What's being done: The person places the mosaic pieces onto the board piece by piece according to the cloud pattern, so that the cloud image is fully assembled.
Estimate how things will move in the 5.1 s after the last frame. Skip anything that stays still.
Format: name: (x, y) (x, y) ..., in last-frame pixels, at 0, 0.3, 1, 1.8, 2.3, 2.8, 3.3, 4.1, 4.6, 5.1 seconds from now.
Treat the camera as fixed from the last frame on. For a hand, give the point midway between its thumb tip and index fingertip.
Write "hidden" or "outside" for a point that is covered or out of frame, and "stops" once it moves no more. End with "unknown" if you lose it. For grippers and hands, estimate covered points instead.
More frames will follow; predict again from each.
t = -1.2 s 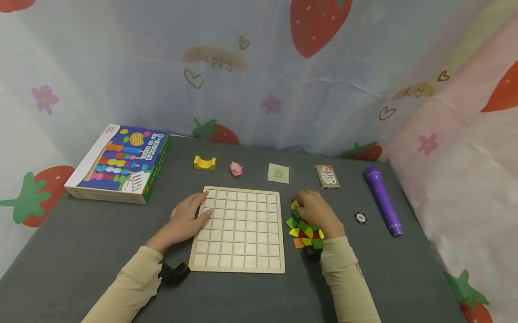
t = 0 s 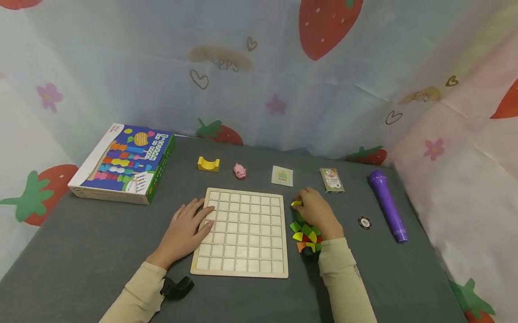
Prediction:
yellow quarter-circle mosaic piece: (296, 204) (273, 200) (235, 204) stops
orange square mosaic piece: (301, 247) (301, 247) (301, 247) (301, 247) (301, 247) (301, 247) (301, 247) (299, 244) (287, 232) (255, 214)
right hand: (289, 202) (269, 199) (232, 203) (232, 204) (251, 199) (302, 205) (299, 227) (294, 240) (283, 230) (254, 212)

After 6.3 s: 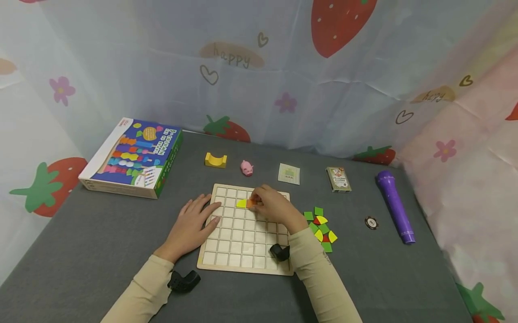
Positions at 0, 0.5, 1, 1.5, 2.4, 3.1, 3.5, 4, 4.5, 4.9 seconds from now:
yellow quarter-circle mosaic piece: (321, 220) (321, 220) (321, 220) (321, 219) (312, 209) (265, 205) stops
right hand: (249, 202) (262, 199) (308, 208) (315, 216) (307, 206) (264, 200) (261, 201) (259, 205) (258, 204) (288, 200)

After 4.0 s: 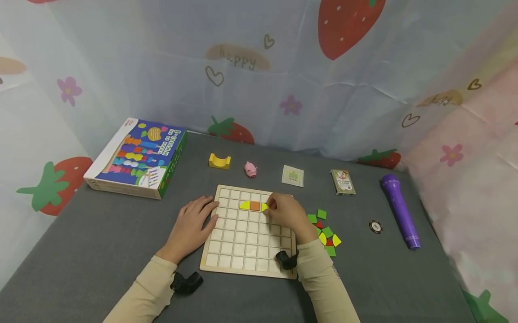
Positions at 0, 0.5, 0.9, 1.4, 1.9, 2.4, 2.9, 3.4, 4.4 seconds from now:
yellow quarter-circle mosaic piece: (337, 240) (337, 240) (337, 240) (337, 240) (331, 233) (328, 235) (328, 235) (329, 235) (334, 236)
right hand: (263, 207) (261, 206) (291, 202) (327, 228) (323, 228) (319, 223) (317, 222) (320, 222) (324, 230)

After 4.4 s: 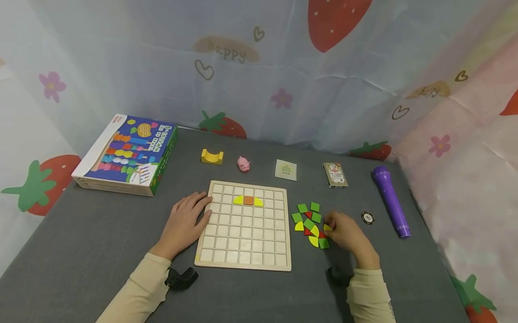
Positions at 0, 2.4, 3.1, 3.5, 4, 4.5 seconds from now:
yellow quarter-circle mosaic piece: (327, 229) (268, 212) stops
right hand: (317, 223) (265, 212) (290, 205) (308, 223) stops

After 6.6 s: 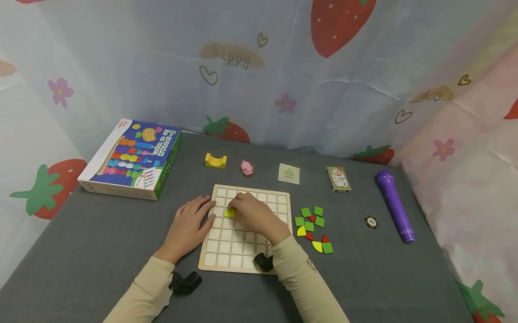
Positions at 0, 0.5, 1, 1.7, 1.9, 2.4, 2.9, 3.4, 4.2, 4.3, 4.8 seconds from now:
yellow quarter-circle mosaic piece: (301, 231) (301, 231) (301, 231) (303, 233) (301, 232) (272, 229) (274, 229) stops
right hand: (231, 209) (271, 200) (296, 226) (296, 229) (294, 227) (269, 225) (273, 222) (271, 222) (304, 226) (309, 232) (310, 238)

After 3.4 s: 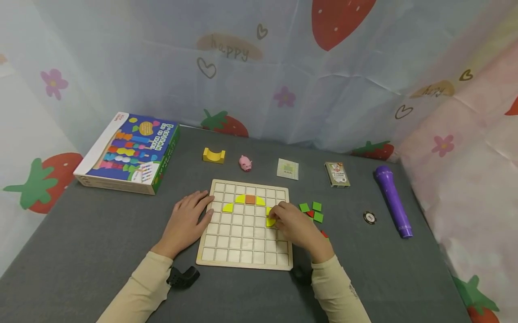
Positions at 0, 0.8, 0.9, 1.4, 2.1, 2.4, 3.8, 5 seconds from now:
yellow quarter-circle mosaic piece: (315, 242) (315, 242) (315, 242) (311, 238) (265, 224) (236, 217) (227, 216) (228, 217)
right hand: (269, 217) (302, 222) (308, 228) (308, 234) (266, 219) (236, 211) (228, 214) (308, 200)

